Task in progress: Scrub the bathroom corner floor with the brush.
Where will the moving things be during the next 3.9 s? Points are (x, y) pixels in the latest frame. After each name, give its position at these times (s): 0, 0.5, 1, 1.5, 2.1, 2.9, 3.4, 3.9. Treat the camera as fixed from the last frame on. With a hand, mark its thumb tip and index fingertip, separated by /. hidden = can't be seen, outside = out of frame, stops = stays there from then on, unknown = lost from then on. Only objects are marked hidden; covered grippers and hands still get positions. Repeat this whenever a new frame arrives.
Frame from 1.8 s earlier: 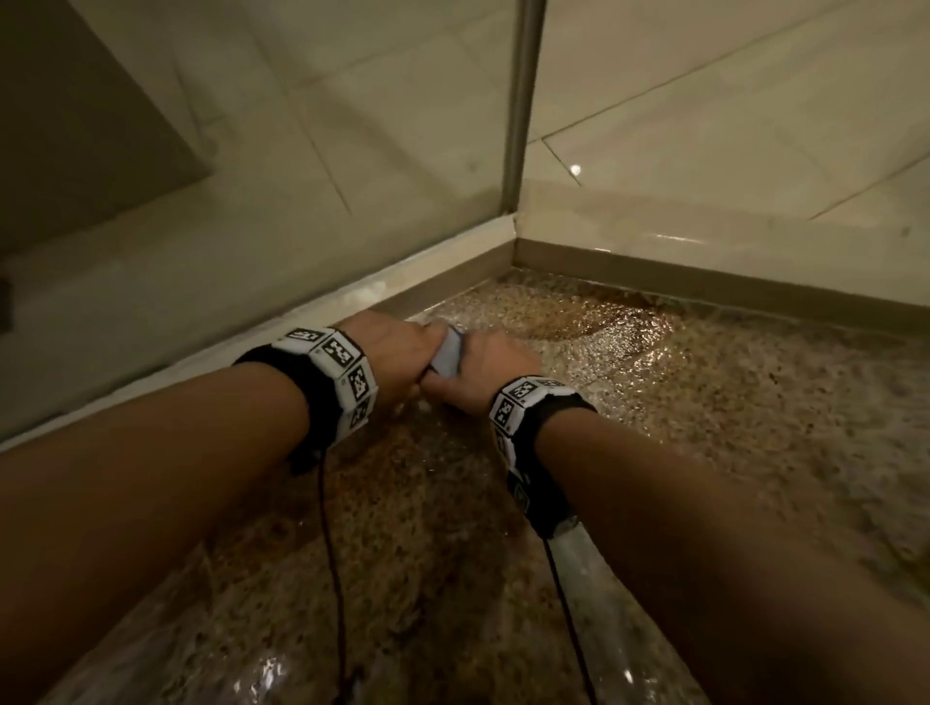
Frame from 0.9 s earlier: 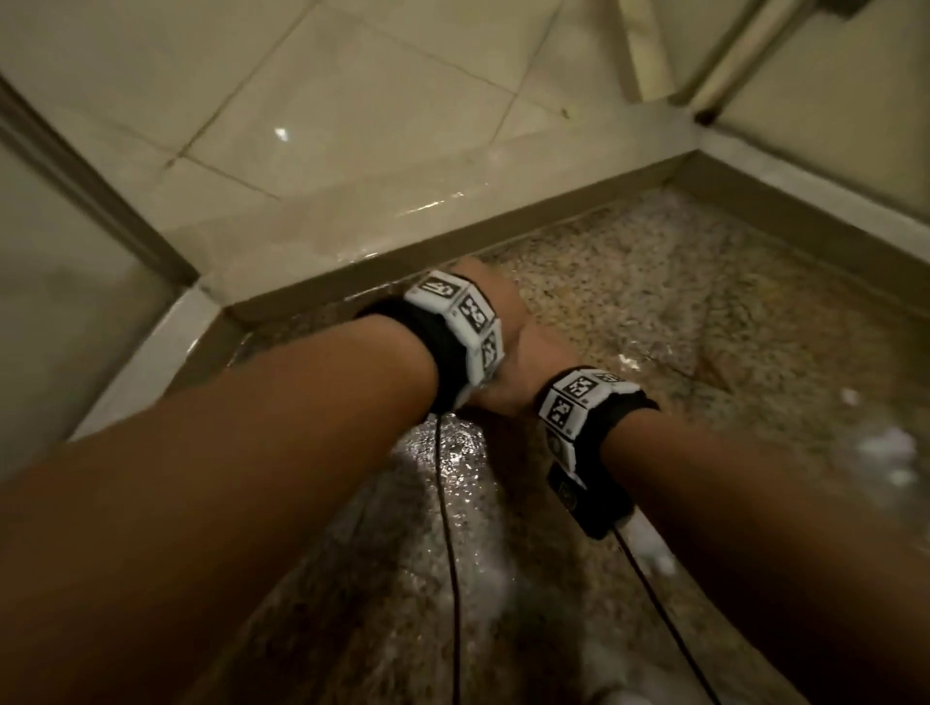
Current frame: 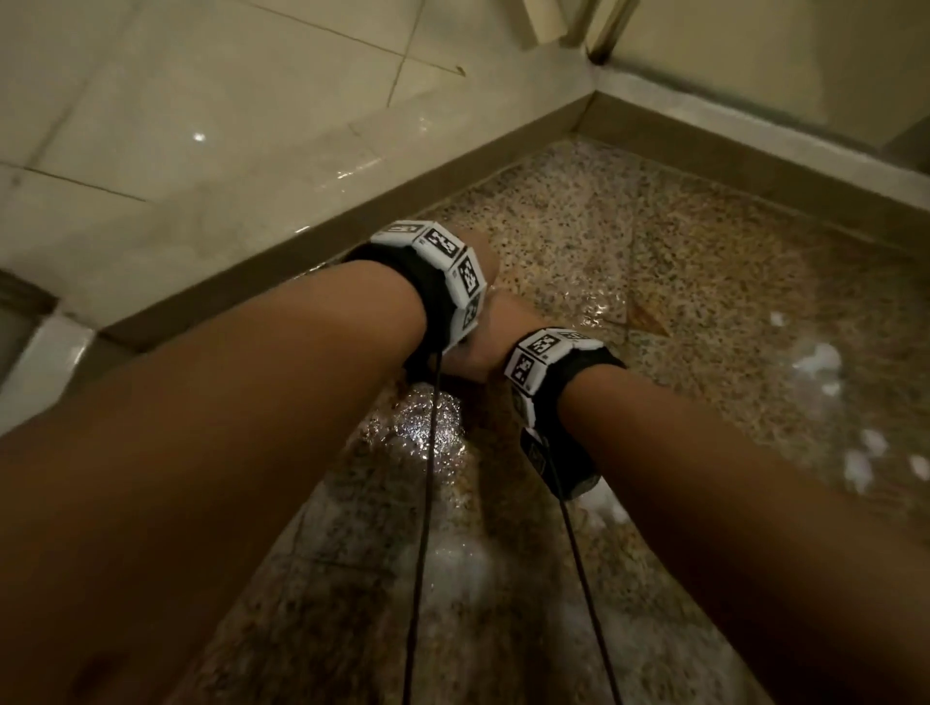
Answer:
gray-blue and black scrub brush: hidden (378, 413) (152, 616) (158, 532) (115, 611) outside outside outside

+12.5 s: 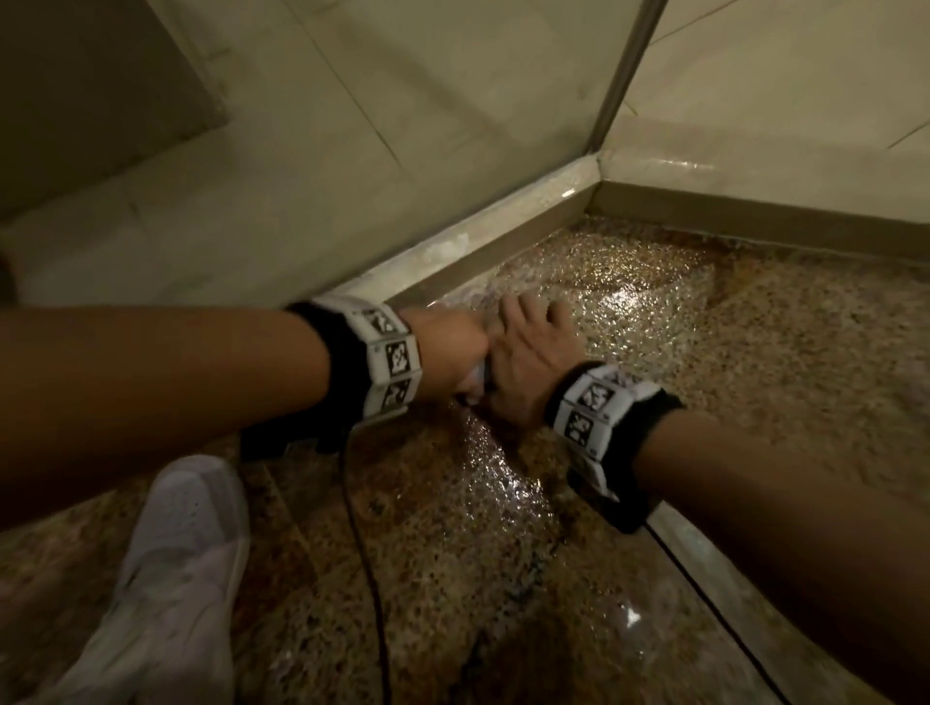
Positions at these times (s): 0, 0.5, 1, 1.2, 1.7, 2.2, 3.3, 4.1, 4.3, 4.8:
gray-blue and black scrub brush: hidden hidden (491, 344) (413, 355) (422, 341) (420, 344) (553, 267) (590, 232) (599, 224) (758, 249)

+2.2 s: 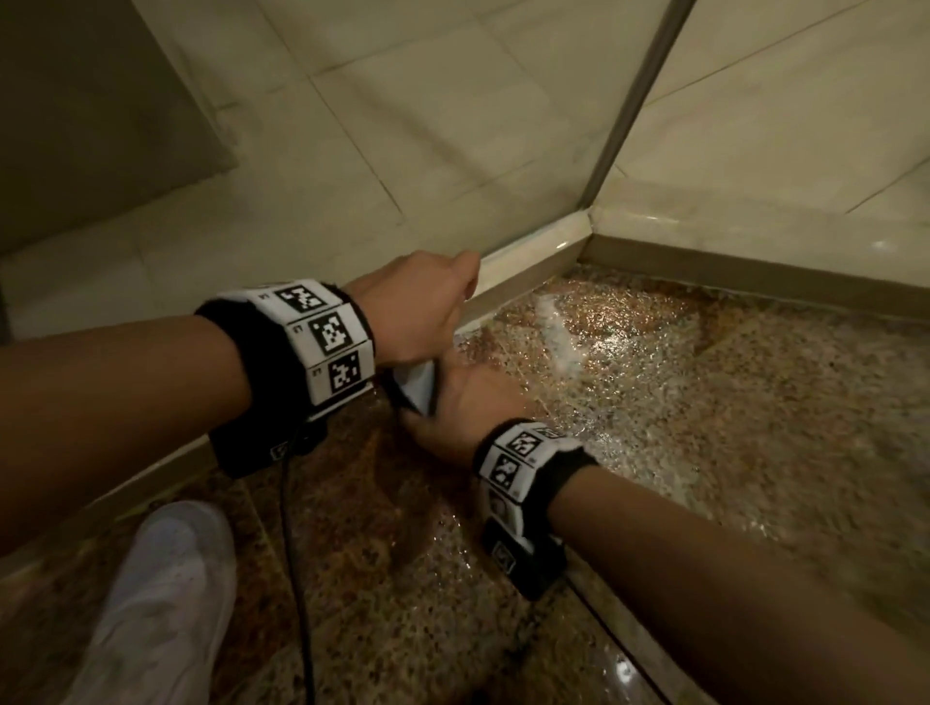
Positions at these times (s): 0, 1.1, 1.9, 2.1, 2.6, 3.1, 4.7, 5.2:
gray-blue and black scrub brush: (417, 385) (548, 313) (582, 280) (590, 272) (739, 299) (719, 299) (718, 553) (762, 545)
left hand: (460, 299)/(467, 289) (518, 292)/(520, 290) (569, 279)/(564, 273) (563, 288)/(557, 273) (594, 294)/(593, 273) (660, 312)/(657, 294) (708, 572)/(722, 527) unknown
right hand: (405, 407)/(437, 366) (533, 334)/(568, 301) (530, 329)/(552, 281) (563, 292)/(604, 273) (709, 300)/(758, 305) (697, 317)/(747, 299) (695, 563)/(721, 560) unknown

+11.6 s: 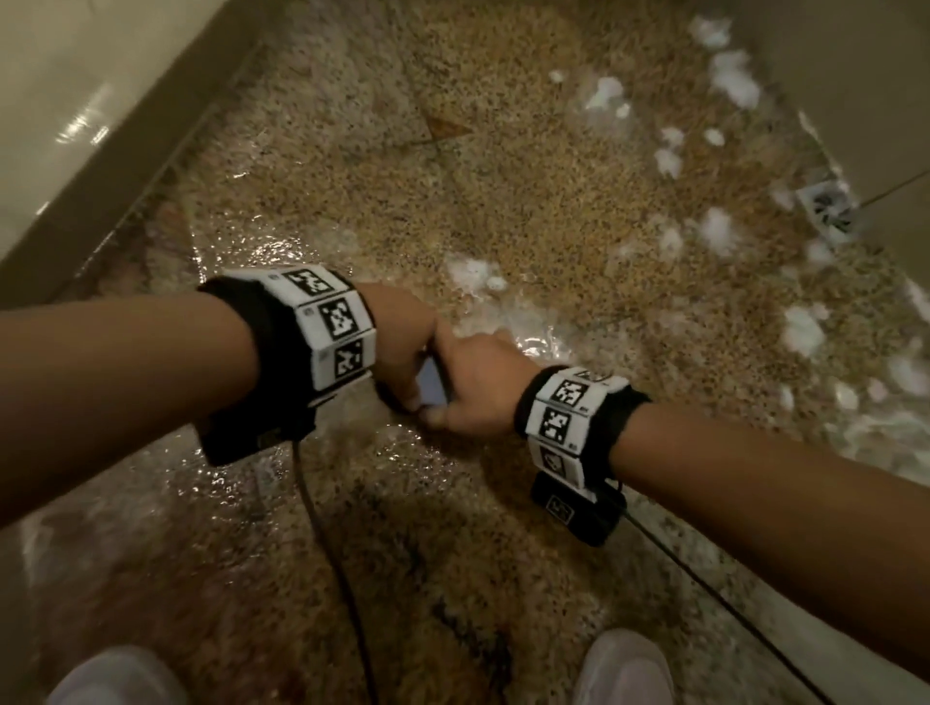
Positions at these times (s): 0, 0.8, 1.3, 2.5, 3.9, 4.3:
gray-blue and black scrub brush: (430, 382) (411, 276) (339, 292) (351, 300) (499, 330) (595, 303)
left hand: (415, 398)/(407, 365) (322, 345)/(314, 297) (258, 292)/(244, 280) (301, 257)/(297, 249) (458, 326)/(463, 284) (476, 347)/(491, 294)
right hand: (420, 407)/(426, 347) (418, 308)/(425, 257) (346, 316)/(356, 268) (348, 326)/(351, 268) (478, 352)/(520, 329) (574, 325)/(621, 310)

